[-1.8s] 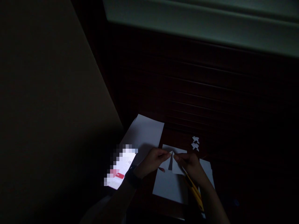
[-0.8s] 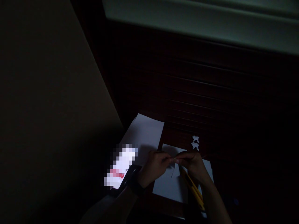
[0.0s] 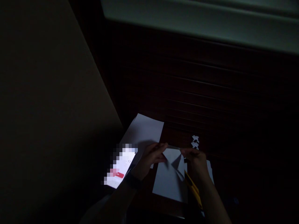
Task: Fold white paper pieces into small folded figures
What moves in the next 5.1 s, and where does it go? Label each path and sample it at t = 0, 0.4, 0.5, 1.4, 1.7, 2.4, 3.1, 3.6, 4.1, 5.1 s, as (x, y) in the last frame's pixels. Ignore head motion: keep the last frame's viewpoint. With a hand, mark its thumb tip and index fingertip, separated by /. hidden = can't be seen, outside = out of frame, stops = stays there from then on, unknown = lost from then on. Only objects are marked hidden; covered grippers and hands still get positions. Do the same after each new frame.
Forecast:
small folded white paper: (175, 158) (174, 153) (174, 153) (173, 152) (172, 152) (171, 152) (171, 151) (172, 153) (172, 153) (170, 151)
left hand: (168, 148)/(169, 149) (179, 160)/(177, 154) (178, 158)/(176, 154) (171, 152)/(174, 153) (170, 150)/(171, 154) (169, 149)/(171, 154) (170, 150)/(170, 154) (171, 152)/(172, 156) (170, 153)/(171, 155) (173, 154)/(173, 152)
right hand: (183, 151)/(181, 151) (184, 150)/(182, 152) (183, 150)/(181, 151) (177, 164)/(174, 156) (176, 163)/(173, 154) (175, 154)/(174, 153) (179, 151)/(179, 155) (180, 152)/(183, 154) (182, 151)/(183, 157) (180, 151)/(179, 147)

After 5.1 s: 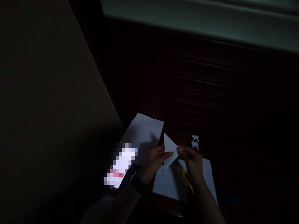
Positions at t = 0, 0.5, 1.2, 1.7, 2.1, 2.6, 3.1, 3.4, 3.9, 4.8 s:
small folded white paper: (170, 150) (171, 150) (170, 149) (168, 148) (171, 149) (174, 150) (176, 148) (175, 146) (176, 145) (172, 157)
left hand: (173, 153)/(173, 151) (171, 150)/(170, 157) (173, 151)/(170, 147) (171, 150)/(170, 149) (171, 150)/(171, 155) (171, 149)/(172, 153) (174, 153)/(174, 156) (178, 159)/(177, 160) (176, 154)/(175, 160) (169, 147)/(167, 139)
right hand: (180, 150)/(179, 146) (180, 149)/(179, 147) (179, 149)/(178, 147) (177, 152)/(175, 158) (179, 151)/(178, 157) (179, 151)/(181, 160) (181, 150)/(181, 158) (181, 149)/(181, 158) (181, 149)/(180, 156) (176, 155)/(179, 162)

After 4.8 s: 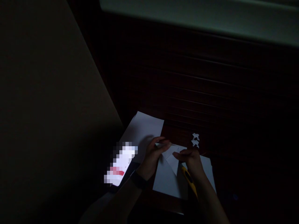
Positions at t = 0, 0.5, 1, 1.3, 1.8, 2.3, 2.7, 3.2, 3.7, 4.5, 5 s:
small folded white paper: (172, 156) (168, 168) (166, 169) (164, 165) (174, 147) (166, 145) (165, 144) (163, 142) (161, 143) (160, 142) (158, 141)
left hand: (169, 145)/(167, 137) (173, 161)/(171, 163) (170, 156)/(167, 160) (168, 151)/(165, 155) (155, 136)/(164, 141) (171, 144)/(178, 141) (171, 145)/(177, 141) (171, 144)/(176, 142) (169, 145)/(176, 141) (169, 144)/(176, 142) (169, 143)/(174, 143)
right hand: (176, 154)/(179, 160) (169, 165)/(177, 172) (170, 163)/(178, 171) (172, 160)/(182, 170) (183, 150)/(183, 156) (176, 150)/(174, 156) (175, 151)/(175, 159) (174, 151)/(172, 160) (171, 153)/(170, 161) (170, 154)/(167, 161) (167, 155)/(167, 163)

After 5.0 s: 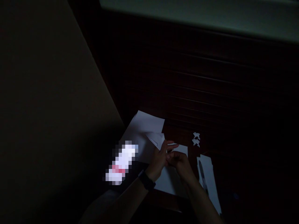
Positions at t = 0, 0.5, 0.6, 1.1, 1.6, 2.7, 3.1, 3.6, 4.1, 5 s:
small folded white paper: (158, 140) (151, 135) (152, 135) (157, 140) (168, 146) (167, 164) (168, 170) (167, 167) (165, 157) (175, 159)
left hand: (169, 142)/(174, 142) (160, 135)/(169, 132) (161, 135)/(169, 131) (164, 138)/(171, 133) (176, 151)/(180, 156) (171, 150)/(170, 155) (170, 159)/(169, 164) (171, 154)/(170, 159) (164, 145)/(164, 148) (174, 155)/(176, 158)
right hand: (167, 154)/(167, 162) (168, 157)/(168, 161) (171, 153)/(168, 156) (167, 156)/(166, 164) (180, 147)/(177, 150) (173, 158)/(174, 164) (175, 161)/(175, 166) (178, 162)/(178, 167) (189, 161)/(187, 165) (178, 152)/(181, 142)

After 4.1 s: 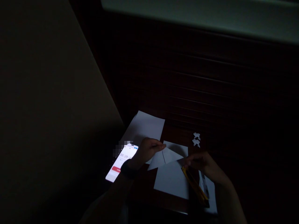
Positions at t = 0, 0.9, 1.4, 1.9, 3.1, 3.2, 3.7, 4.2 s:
small folded white paper: (165, 157) (176, 159) (172, 170) (170, 170) (175, 151) (175, 151) (176, 152) (172, 158)
left hand: (164, 145)/(164, 148) (174, 155)/(176, 158) (174, 160)/(174, 164) (171, 159)/(171, 162) (167, 143)/(170, 145) (167, 143)/(170, 145) (171, 147)/(173, 146) (175, 157)/(174, 149)
right hand: (189, 161)/(187, 165) (178, 152)/(181, 143) (180, 157)/(180, 152) (191, 154)/(194, 150) (181, 153)/(182, 139) (181, 154)/(182, 139) (182, 151)/(180, 142) (181, 153)/(177, 149)

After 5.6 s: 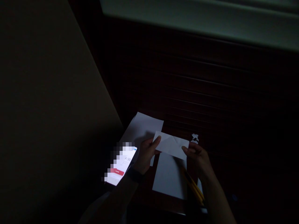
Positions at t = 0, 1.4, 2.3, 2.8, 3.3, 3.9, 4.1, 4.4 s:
small folded white paper: (171, 146) (170, 164) (170, 156) (172, 163) stops
left hand: (160, 139)/(163, 142) (170, 157)/(171, 158) (168, 150)/(171, 146) (167, 149)/(171, 155) (171, 157)/(173, 152) (171, 155)/(173, 155) stops
right hand: (185, 149)/(186, 144) (178, 156)/(178, 157) (181, 153)/(180, 151) (179, 154)/(182, 159) (178, 154)/(178, 152) (177, 155)/(176, 153) (177, 156)/(177, 152) (178, 153)/(177, 151)

